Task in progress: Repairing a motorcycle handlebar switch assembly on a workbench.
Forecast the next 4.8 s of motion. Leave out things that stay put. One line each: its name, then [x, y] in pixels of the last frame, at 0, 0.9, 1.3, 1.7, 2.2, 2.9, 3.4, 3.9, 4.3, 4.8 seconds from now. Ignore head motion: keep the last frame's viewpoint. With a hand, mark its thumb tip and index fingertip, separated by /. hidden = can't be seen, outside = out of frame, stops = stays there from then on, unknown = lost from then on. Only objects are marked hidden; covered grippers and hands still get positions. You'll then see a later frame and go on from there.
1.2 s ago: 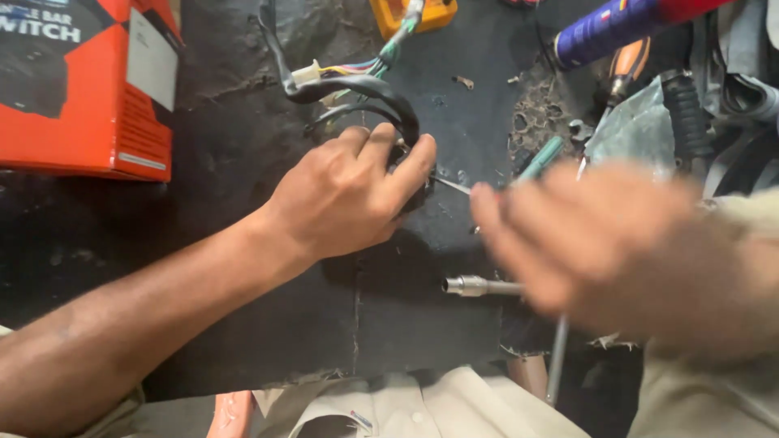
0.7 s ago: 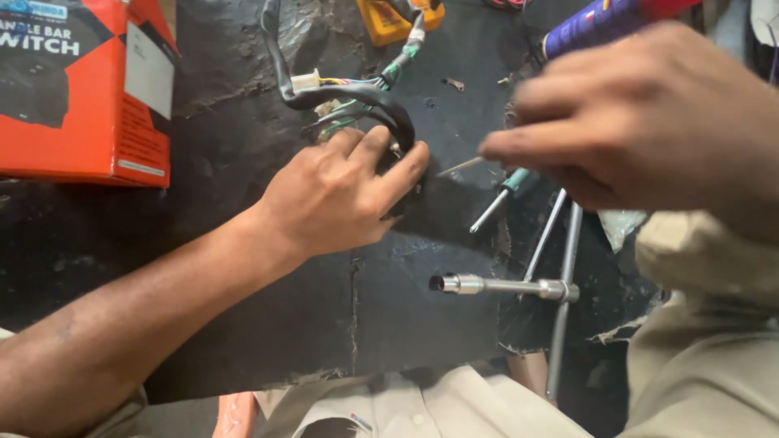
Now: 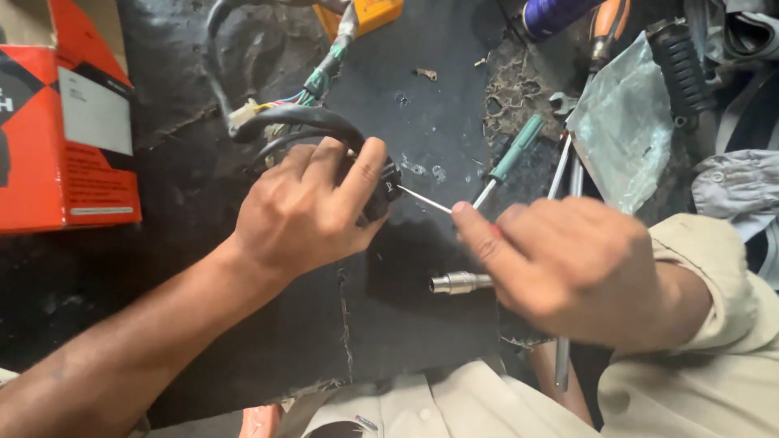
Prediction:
black handlebar switch assembly with wiring harness: [375, 185] [374, 194] [374, 195] [370, 189] [364, 182] [361, 176] [364, 176] [360, 184] [367, 188] [349, 179]
small flat-blade screwdriver: [475, 221] [463, 165] [458, 175] [452, 166] [451, 165] [461, 203] [451, 185] [456, 207] [455, 218] [430, 229]
left hand: [376, 196]/[375, 139] [381, 197]/[379, 147] [383, 197]/[375, 147] [379, 201]/[368, 144] [378, 195]/[360, 145] [379, 190]/[347, 126] [378, 193]/[348, 134] [380, 192]/[348, 136] [377, 200]/[354, 138] [370, 188]/[336, 131]
right hand: [489, 243]/[461, 213] [479, 177]/[452, 167] [478, 182]/[448, 166] [461, 178]/[443, 167] [445, 181]/[435, 173] [475, 238]/[432, 193] [468, 219]/[435, 193] [468, 242]/[430, 193] [468, 251]/[425, 207] [438, 256]/[403, 202]

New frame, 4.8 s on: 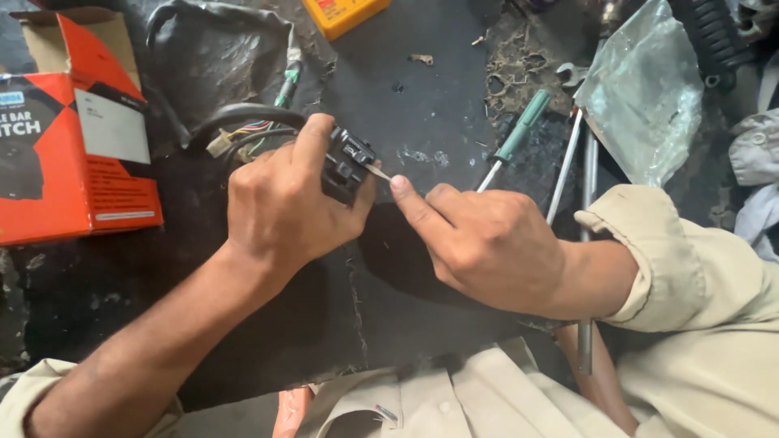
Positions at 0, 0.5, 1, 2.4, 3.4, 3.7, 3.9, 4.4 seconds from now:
black handlebar switch assembly with wiring harness: [346, 162] [347, 170] [356, 167] [352, 149] [347, 145] [346, 145] [351, 164] [363, 173]
small flat-blade screwdriver: [426, 204] [441, 209] [441, 218] [414, 205] [404, 197] [402, 188] [474, 158] [489, 116]
steel T-handle socket wrench: [585, 335] [585, 335] [581, 252] [548, 246] [533, 245] [541, 251] [470, 233] [533, 250]
left hand: [368, 169]/[327, 117] [368, 191]/[332, 97] [395, 195]/[342, 126] [386, 169]/[329, 110] [380, 161]/[323, 109] [382, 161]/[329, 107] [400, 179]/[351, 123] [380, 206]/[389, 136]
right hand: [439, 231]/[396, 180] [451, 240]/[407, 191] [445, 246]/[407, 195] [420, 234]/[390, 180] [411, 224]/[381, 168] [412, 216]/[376, 157] [471, 191]/[444, 132] [481, 128]/[470, 102]

